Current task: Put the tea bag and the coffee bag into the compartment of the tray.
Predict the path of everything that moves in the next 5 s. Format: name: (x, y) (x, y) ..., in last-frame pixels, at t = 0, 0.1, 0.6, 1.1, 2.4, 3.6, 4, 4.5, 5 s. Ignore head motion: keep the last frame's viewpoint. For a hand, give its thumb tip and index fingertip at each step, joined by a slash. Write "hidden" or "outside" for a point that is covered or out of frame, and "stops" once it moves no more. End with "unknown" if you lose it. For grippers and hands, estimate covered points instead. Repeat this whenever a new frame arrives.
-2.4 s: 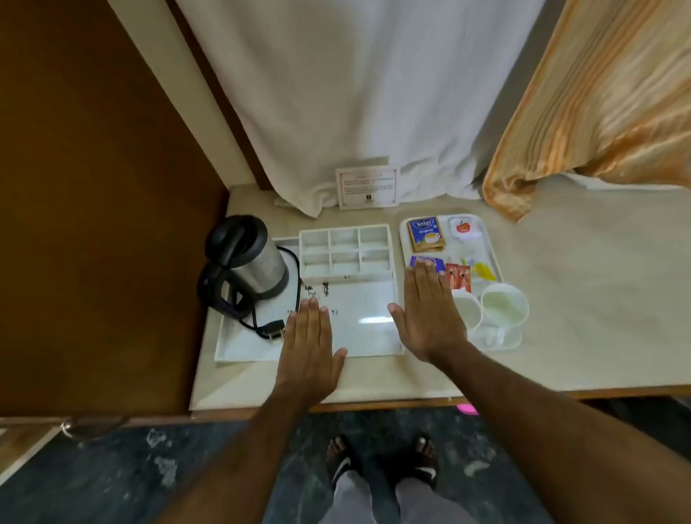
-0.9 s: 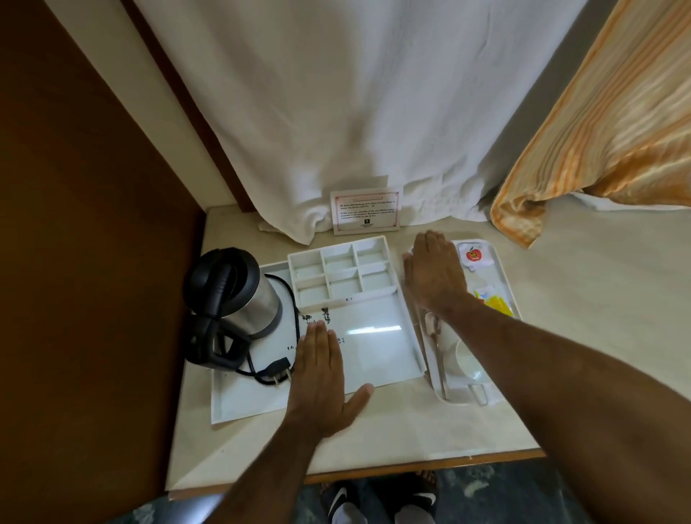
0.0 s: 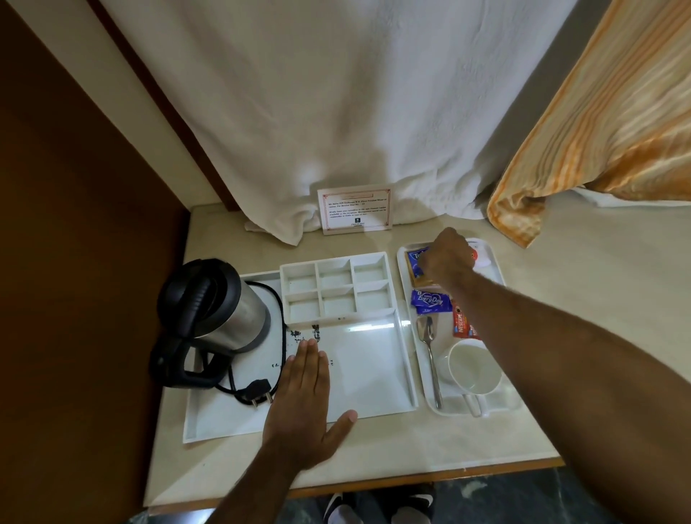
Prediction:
blue and gold Tetley tea bags: (419, 267) (419, 267) (415, 270) (413, 273) (365, 252) (369, 263) stops
right hand: (422, 261)/(439, 248) (423, 258)/(437, 252) (418, 260)/(444, 243) (404, 264)/(415, 265) (365, 251)/(371, 240) (367, 262)/(372, 242) (378, 258)/(385, 230) (417, 300)/(439, 282) (425, 307)/(443, 288)

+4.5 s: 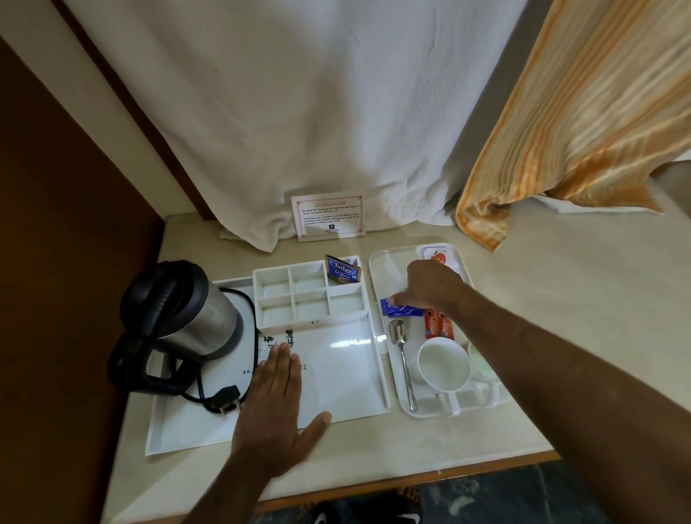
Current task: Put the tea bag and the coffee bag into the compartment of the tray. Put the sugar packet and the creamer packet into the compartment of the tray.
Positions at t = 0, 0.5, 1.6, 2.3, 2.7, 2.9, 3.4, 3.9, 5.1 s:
blue creamer sachets: (401, 308) (405, 310) (400, 242) (292, 264) (299, 264) (306, 268) (311, 275) stops
right hand: (390, 302)/(411, 285) (397, 308)/(415, 290) (391, 247)/(393, 238) (292, 269)/(290, 251) (300, 252)/(301, 255) (306, 250)/(301, 250) (349, 219)/(356, 221) (446, 324)/(432, 294) (445, 308)/(434, 310)

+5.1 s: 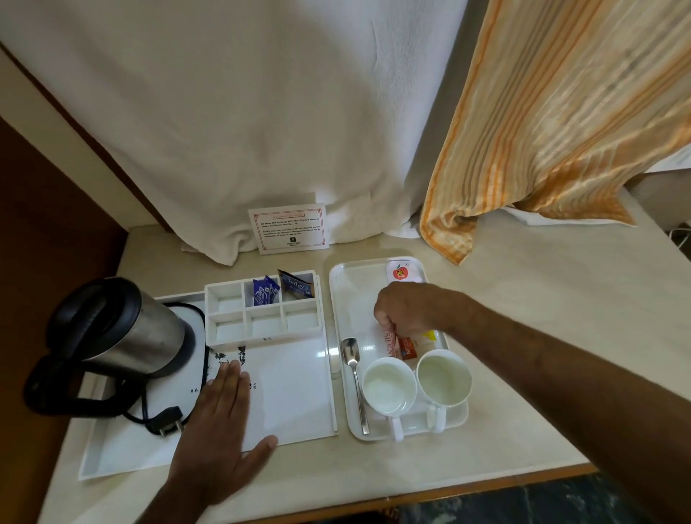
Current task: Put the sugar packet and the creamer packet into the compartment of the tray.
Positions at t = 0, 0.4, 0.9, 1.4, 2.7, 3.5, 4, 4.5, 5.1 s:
red coffee sachets: (402, 344) (405, 347) (405, 344) (267, 268) (226, 292) stops
white sugar packet with red logo: (401, 272) (401, 272) (401, 272) (401, 272) (401, 272) (396, 282) (204, 298) (222, 330) (229, 325)
left hand: (272, 434)/(244, 375) (273, 433)/(245, 374) (273, 434)/(246, 374) (260, 421)/(237, 367) (267, 425)/(240, 376) (268, 429)/(241, 373) (266, 427)/(241, 368) (267, 429)/(239, 367) (271, 431)/(242, 374)
right hand: (400, 325)/(390, 327) (399, 333)/(385, 320) (403, 331)/(392, 328) (264, 274)/(262, 276) (411, 256)/(411, 252) (392, 284)/(402, 281) (196, 300)/(203, 290) (217, 322)/(227, 304) (258, 249)/(278, 246)

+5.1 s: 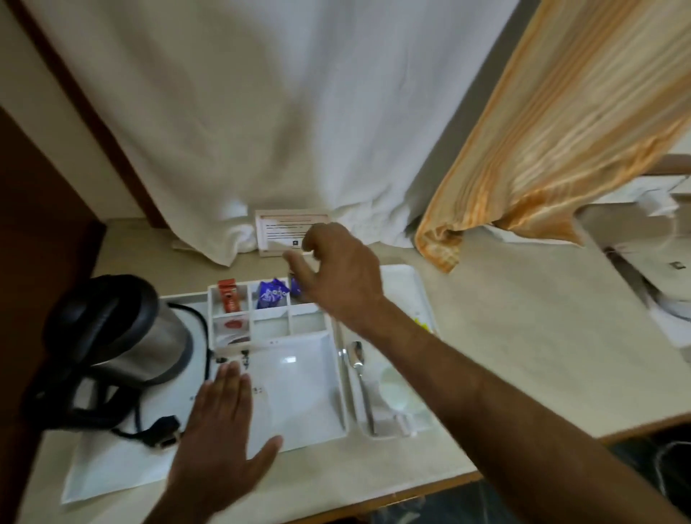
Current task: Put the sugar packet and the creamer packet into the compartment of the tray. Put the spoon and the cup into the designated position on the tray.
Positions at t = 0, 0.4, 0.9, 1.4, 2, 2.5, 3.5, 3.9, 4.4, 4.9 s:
yellow and white packet: (421, 323) (415, 327) (414, 330) (299, 299) (260, 321) (263, 322) (270, 323) stops
metal spoon: (362, 380) (362, 380) (362, 380) (362, 380) (362, 380) (362, 380) (361, 383) (360, 367) (315, 386) (321, 383)
left hand: (277, 437)/(242, 380) (276, 434)/(241, 376) (276, 434)/(246, 375) (276, 432)/(243, 375) (276, 435)/(244, 371) (279, 432)/(246, 373) (250, 436)/(217, 382) (238, 444)/(208, 394) stops
right hand: (289, 252)/(306, 249) (409, 314)/(420, 298) (407, 322)/(413, 314) (305, 293)/(293, 285) (268, 316)/(256, 303) (226, 317)/(224, 313) (364, 350)/(363, 339) (370, 332)/(368, 332) (309, 348)/(311, 344) (312, 337)/(316, 328)

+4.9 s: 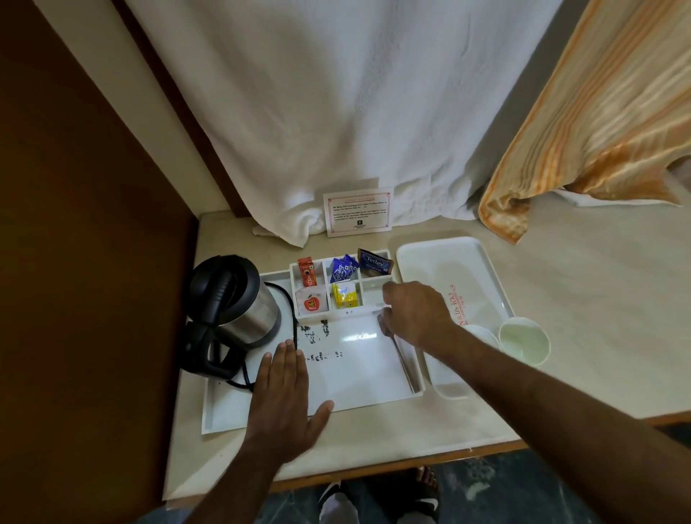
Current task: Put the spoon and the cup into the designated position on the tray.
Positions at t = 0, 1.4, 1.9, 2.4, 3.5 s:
white cup: (478, 341) (325, 347) stops
white cup: (523, 342) (523, 342) (499, 350) (465, 345) (361, 343)
left hand: (328, 398)/(296, 356) (301, 394)/(284, 355) stops
right hand: (385, 307)/(388, 298) (319, 380)/(319, 320) (461, 322)/(482, 287) (452, 354)/(459, 312) (348, 376)/(358, 320)

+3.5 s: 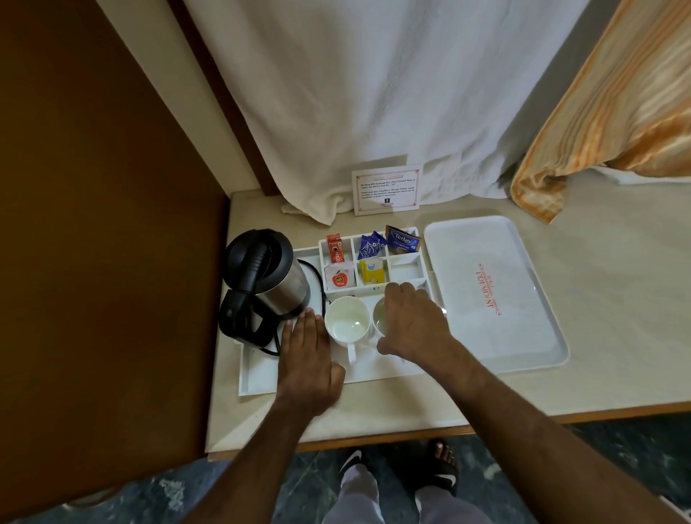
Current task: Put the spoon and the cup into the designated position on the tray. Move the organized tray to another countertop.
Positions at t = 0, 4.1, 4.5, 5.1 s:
blue and gold Tetley tea bags: (403, 240) (342, 511) outside outside
blue creamer sachets: (371, 245) (295, 488) outside outside
red coffee sachets: (336, 248) (243, 483) outside outside
white sugar packet with red logo: (340, 278) outside outside outside
yellow and white packet: (373, 271) (316, 495) outside outside
white cup: (348, 321) outside outside outside
white cup: (389, 318) outside outside outside
white tray with compartments: (340, 312) outside outside outside
steel and black electric kettle: (266, 278) outside outside outside
left hand: (332, 364)/(318, 321) outside outside outside
right hand: (376, 348)/(385, 295) (397, 486)/(424, 488) outside outside

